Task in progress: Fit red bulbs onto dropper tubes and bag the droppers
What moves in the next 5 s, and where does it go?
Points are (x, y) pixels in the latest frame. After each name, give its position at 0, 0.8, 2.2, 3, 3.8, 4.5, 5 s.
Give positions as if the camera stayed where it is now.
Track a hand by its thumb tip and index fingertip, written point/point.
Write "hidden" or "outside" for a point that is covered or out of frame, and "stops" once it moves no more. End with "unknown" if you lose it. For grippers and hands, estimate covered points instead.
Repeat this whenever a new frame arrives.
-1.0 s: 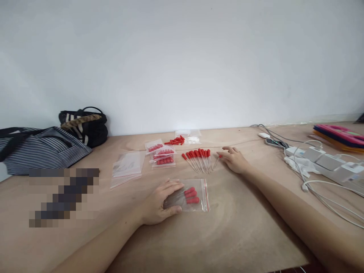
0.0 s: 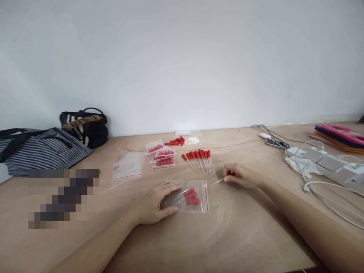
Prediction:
dropper with red bulb: (222, 180) (212, 185) (188, 187) (184, 188) stops
dropper with red bulb: (210, 161) (210, 161) (210, 161) (210, 161) (210, 161) (210, 160) (220, 159)
right hand: (223, 179)/(227, 180) (211, 188)/(210, 190) (200, 184)/(195, 183) (195, 185)/(189, 186) (206, 186)/(202, 188) (206, 158)/(211, 154) (216, 157)/(217, 151)

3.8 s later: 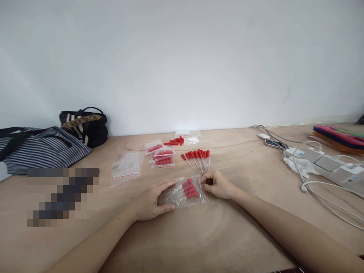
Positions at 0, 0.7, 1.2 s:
dropper with red bulb: (209, 160) (209, 160) (219, 159)
left hand: (173, 207)/(178, 183) (174, 207)/(181, 191) (173, 207)/(181, 191)
right hand: (205, 186)/(201, 188) (205, 158)/(210, 154) (215, 157)/(216, 151)

